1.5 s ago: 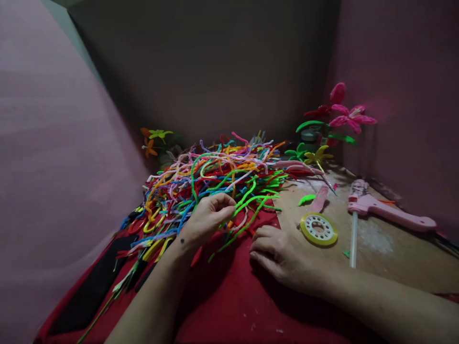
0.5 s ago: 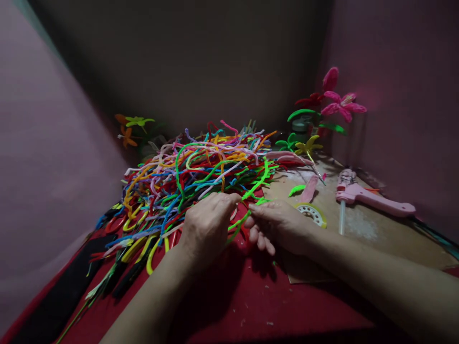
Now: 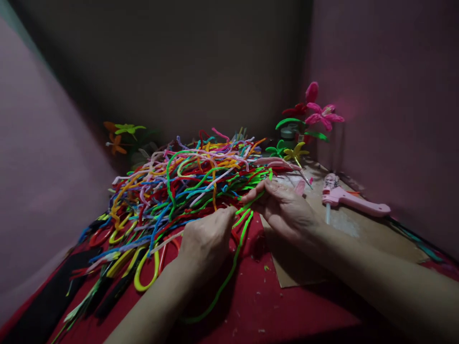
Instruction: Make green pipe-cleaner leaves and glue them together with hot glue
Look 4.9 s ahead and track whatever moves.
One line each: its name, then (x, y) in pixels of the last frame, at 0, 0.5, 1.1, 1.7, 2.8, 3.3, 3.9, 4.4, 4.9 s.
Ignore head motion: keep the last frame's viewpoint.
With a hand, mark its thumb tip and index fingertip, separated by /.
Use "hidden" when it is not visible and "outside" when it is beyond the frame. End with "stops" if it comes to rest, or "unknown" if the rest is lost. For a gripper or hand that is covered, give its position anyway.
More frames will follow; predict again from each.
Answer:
bright green pipe cleaner: (252, 200) (258, 205) (257, 196) (233, 196) (239, 216) (229, 214) (227, 219) (229, 213) (229, 206)
left hand: (226, 226)/(234, 221) (221, 226)/(228, 232) (227, 214)/(225, 226) (195, 192)/(193, 192) (238, 213)/(241, 209) (218, 201)/(222, 203) (220, 200)/(222, 202) (223, 202)/(221, 193) (238, 211)/(241, 214)
right hand: (265, 182)/(262, 189) (292, 153)/(290, 162) (308, 144)/(307, 151) (285, 162)/(282, 159) (242, 212)/(247, 227) (236, 220)/(242, 239) (233, 228)/(231, 241) (238, 222)/(236, 236) (244, 216)/(242, 227)

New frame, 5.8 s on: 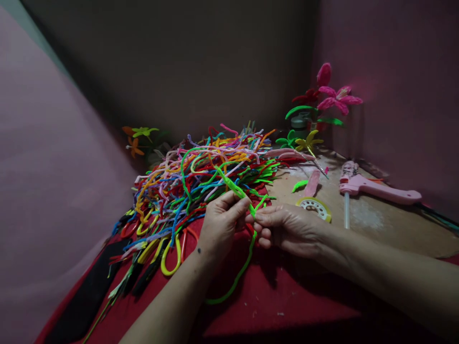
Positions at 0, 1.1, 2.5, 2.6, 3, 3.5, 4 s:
bright green pipe cleaner: (241, 194) (238, 196) (241, 197) (241, 198) (246, 202) (250, 201) (254, 208)
left hand: (250, 200)/(247, 206) (245, 197)/(243, 204) (249, 199)/(244, 210) (248, 198)/(244, 208) (255, 203)/(250, 213) (254, 202)/(250, 207) (248, 214)/(256, 212)
right hand: (253, 220)/(251, 221) (254, 215)/(248, 225) (250, 221)/(253, 228) (250, 222)/(254, 229) (251, 212)/(251, 218) (253, 209)/(254, 215) (258, 219)/(260, 224)

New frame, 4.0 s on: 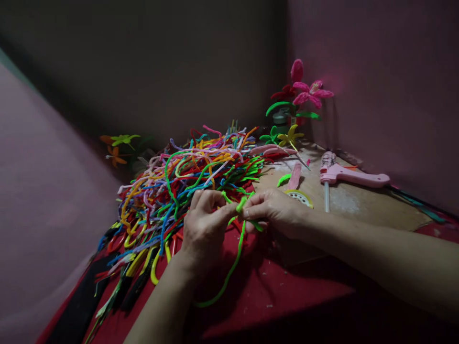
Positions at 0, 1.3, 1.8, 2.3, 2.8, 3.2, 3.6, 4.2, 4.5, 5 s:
bright green pipe cleaner: (240, 207) (236, 210) (240, 214) (240, 209) (239, 209) (238, 217) (239, 219) (244, 222) (243, 223) (244, 226)
left hand: (234, 214)/(242, 211) (220, 203)/(226, 200) (237, 219)/(240, 226) (238, 214)/(239, 219) (234, 214)/(238, 216) (241, 225)/(237, 230) (236, 222)/(231, 233) (232, 219)/(234, 226) (233, 221)/(236, 227) (234, 222)/(238, 227)
right hand: (244, 218)/(246, 222) (241, 213)/(242, 222) (244, 222)/(248, 227) (246, 219)/(250, 228) (242, 216)/(243, 222) (245, 224)/(243, 232) (243, 214)/(236, 212) (246, 221)/(245, 227) (244, 224)/(242, 232) (243, 226)/(244, 232)

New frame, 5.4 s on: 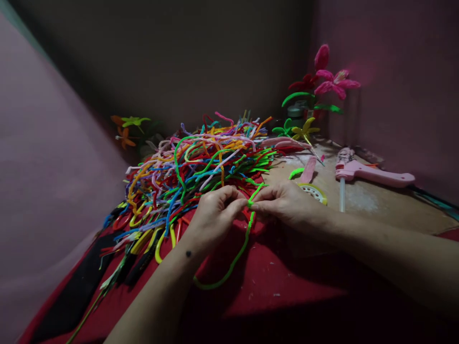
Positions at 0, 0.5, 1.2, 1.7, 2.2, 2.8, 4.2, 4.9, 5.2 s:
bright green pipe cleaner: (250, 204) (252, 200) (252, 200) (251, 202) (250, 202) (249, 200) (253, 219) (256, 203) (258, 196)
left hand: (246, 201)/(247, 208) (246, 198)/(246, 205) (247, 200)/(247, 207) (245, 200)/(243, 211) (247, 199)/(243, 211) (244, 198)/(249, 200) (247, 204)/(245, 212) (245, 189)/(243, 196) (258, 195)/(259, 204)
right hand: (251, 208)/(253, 217) (253, 203)/(257, 216) (252, 204)/(254, 217) (251, 209)/(251, 219) (251, 209)/(250, 216) (251, 205)/(252, 215) (242, 214)/(251, 226) (250, 200)/(249, 207) (253, 189)/(255, 195)

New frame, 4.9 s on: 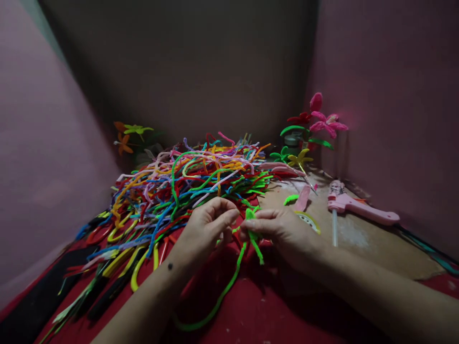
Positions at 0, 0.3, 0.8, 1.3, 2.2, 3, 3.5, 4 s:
bright green pipe cleaner: (252, 229) (254, 222) (252, 226) (255, 220) (252, 215) stops
left hand: (242, 213)/(239, 220) (255, 221)/(254, 230) (257, 231)/(248, 243) (250, 226)/(254, 220) (247, 230)/(248, 236) (247, 238)/(251, 244) (251, 243)/(258, 245) (245, 237)/(249, 243)
right hand: (246, 226)/(245, 232) (250, 214)/(251, 220) (249, 214)/(250, 223) (254, 209)/(256, 213) (251, 214)/(258, 223) (252, 217)/(258, 227) (254, 220)/(258, 228) (256, 222)/(260, 228)

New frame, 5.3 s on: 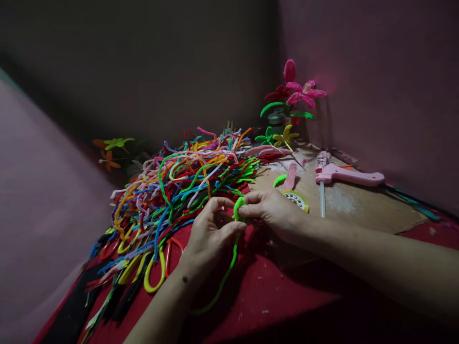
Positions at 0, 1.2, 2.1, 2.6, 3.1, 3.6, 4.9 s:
left hand: (246, 224)/(236, 209) (236, 220)/(240, 222) (239, 215)/(238, 219) (239, 213)/(239, 220) (239, 212)/(238, 224) (238, 212)/(236, 218) (239, 213)/(236, 218)
right hand: (238, 215)/(241, 219) (239, 207)/(244, 206) (240, 208)/(245, 209) (238, 198)/(244, 209) (238, 201)/(246, 211) (237, 209)/(243, 207) (234, 207)/(246, 217)

